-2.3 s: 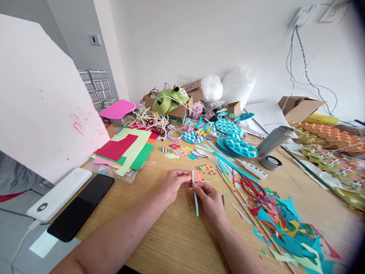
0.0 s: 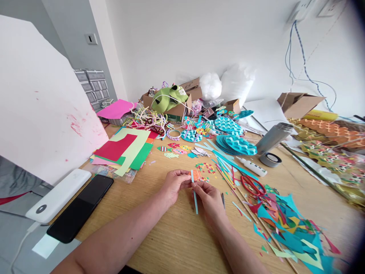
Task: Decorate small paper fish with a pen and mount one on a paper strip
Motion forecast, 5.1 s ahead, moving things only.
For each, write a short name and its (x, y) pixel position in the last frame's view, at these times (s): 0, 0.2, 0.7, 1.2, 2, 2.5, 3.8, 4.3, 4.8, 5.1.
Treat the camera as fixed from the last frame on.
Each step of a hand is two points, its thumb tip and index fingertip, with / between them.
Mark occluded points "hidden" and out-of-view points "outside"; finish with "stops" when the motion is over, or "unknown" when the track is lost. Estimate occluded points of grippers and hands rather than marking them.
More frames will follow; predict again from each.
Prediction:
left hand: (195, 177)/(192, 175) (195, 177)/(193, 175) (196, 179)/(193, 176) (196, 180)/(193, 177) (196, 179)/(193, 176) (195, 182)/(194, 179) (194, 179)/(195, 180) (194, 180)/(192, 182) stops
right hand: (192, 182)/(190, 186) (193, 181)/(190, 186) (193, 180)/(194, 190) (193, 180)/(194, 190) (194, 180)/(194, 190) (203, 178)/(201, 180) (191, 184)/(194, 188) stops

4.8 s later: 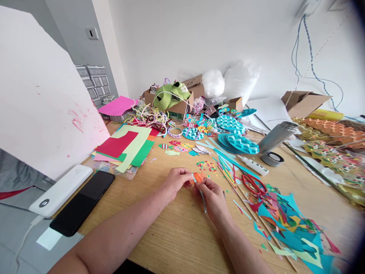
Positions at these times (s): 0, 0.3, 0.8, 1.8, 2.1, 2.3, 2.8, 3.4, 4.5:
light blue paper strip: (201, 193) (202, 194) (201, 191) (200, 186) (200, 184) (199, 182) (199, 182) (199, 182) (201, 190)
right hand: (193, 181)/(196, 187) (194, 181)/(197, 187) (195, 180)/(197, 185) (196, 178)/(198, 185) (196, 178)/(197, 185) (196, 178)/(198, 185) (196, 177)/(198, 185) (196, 177)/(198, 185) (205, 174)/(202, 179)

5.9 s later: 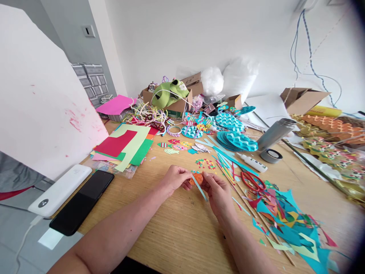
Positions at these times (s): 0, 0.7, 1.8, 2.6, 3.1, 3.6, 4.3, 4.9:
orange paper fish: (197, 179) (196, 176) (191, 172) (185, 160) (195, 179) (195, 178) stops
light blue paper strip: (198, 186) (199, 187) (196, 182) (193, 172) (198, 194) stops
left hand: (194, 175)/(194, 180) (193, 175)/(193, 178) (189, 172)/(188, 174) (184, 164)/(182, 164) (194, 181)/(192, 179) stops
right hand: (203, 172)/(201, 179) (194, 178)/(198, 175) (195, 181)/(195, 175) (212, 171)/(198, 179) (241, 166)/(229, 169) (241, 169)/(240, 172) (238, 170)/(234, 167) (240, 170)/(235, 172)

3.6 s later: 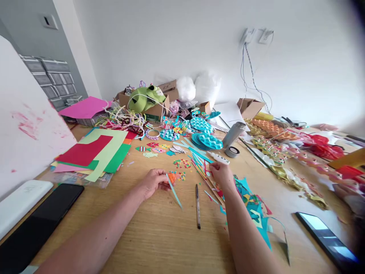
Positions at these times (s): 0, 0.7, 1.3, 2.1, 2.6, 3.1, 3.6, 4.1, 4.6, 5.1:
orange paper fish: (172, 178) (171, 177) (170, 176) (172, 175) (171, 176) (171, 175) (172, 175) (169, 172) (167, 171) (167, 170)
light blue paper strip: (173, 190) (175, 190) (175, 190) (176, 189) (176, 189) (176, 189) (176, 188) (174, 183) (172, 181) (171, 180)
short pink paper strip: hidden hidden hidden hidden hidden (213, 159) (208, 159) (171, 178) (173, 177) (175, 176)
left hand: (170, 180)/(170, 179) (169, 179)/(169, 179) (169, 179)/(169, 179) (170, 178)/(170, 179) (170, 178)/(169, 179) (170, 178)/(169, 179) (171, 178)/(169, 178) (171, 174)/(169, 175) (170, 173)/(168, 173) (168, 172)/(166, 171)
right hand: (210, 165)/(210, 168) (209, 166)/(205, 164) (210, 166)/(206, 168) (203, 167)/(202, 169) (206, 167)/(203, 170) (213, 162)/(212, 165) (207, 162)/(208, 165) (174, 176)/(175, 177) (173, 175)/(175, 172) (177, 172)/(178, 172)

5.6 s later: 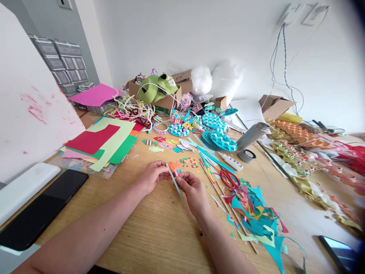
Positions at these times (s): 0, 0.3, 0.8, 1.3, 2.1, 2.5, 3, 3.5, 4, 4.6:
short pink paper strip: (176, 175) (174, 174) (184, 173) hidden hidden hidden hidden hidden hidden hidden
green paper strip: hidden hidden hidden hidden hidden hidden (205, 158) (226, 156) (163, 204) (163, 204)
right hand: (176, 176)/(177, 177) (175, 177)/(176, 179) (188, 170)/(188, 172) (226, 169)/(225, 171) (220, 169)/(219, 170) (209, 159)/(208, 162) (208, 155)/(207, 159) (230, 140)/(231, 145) (176, 171)/(177, 170) (168, 211)/(161, 210)

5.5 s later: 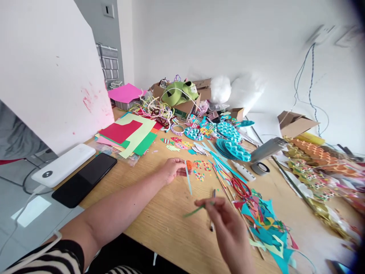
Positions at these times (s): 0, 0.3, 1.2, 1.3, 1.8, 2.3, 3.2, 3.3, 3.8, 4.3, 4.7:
green paper strip: (194, 211) (204, 177) (199, 182) (198, 174) (200, 171) (197, 180) stops
left hand: (189, 166)/(186, 165) (184, 163)/(185, 162) (186, 167)/(186, 164) (185, 165)/(186, 164) (186, 165)/(187, 163) (192, 169)/(188, 168) (195, 171)/(192, 170) stops
right hand: (206, 203)/(203, 203) (210, 167)/(210, 168) (200, 170)/(202, 173) (196, 173)/(200, 174) (203, 174)/(201, 178) (193, 174)/(191, 176) (192, 172)/(192, 180) stops

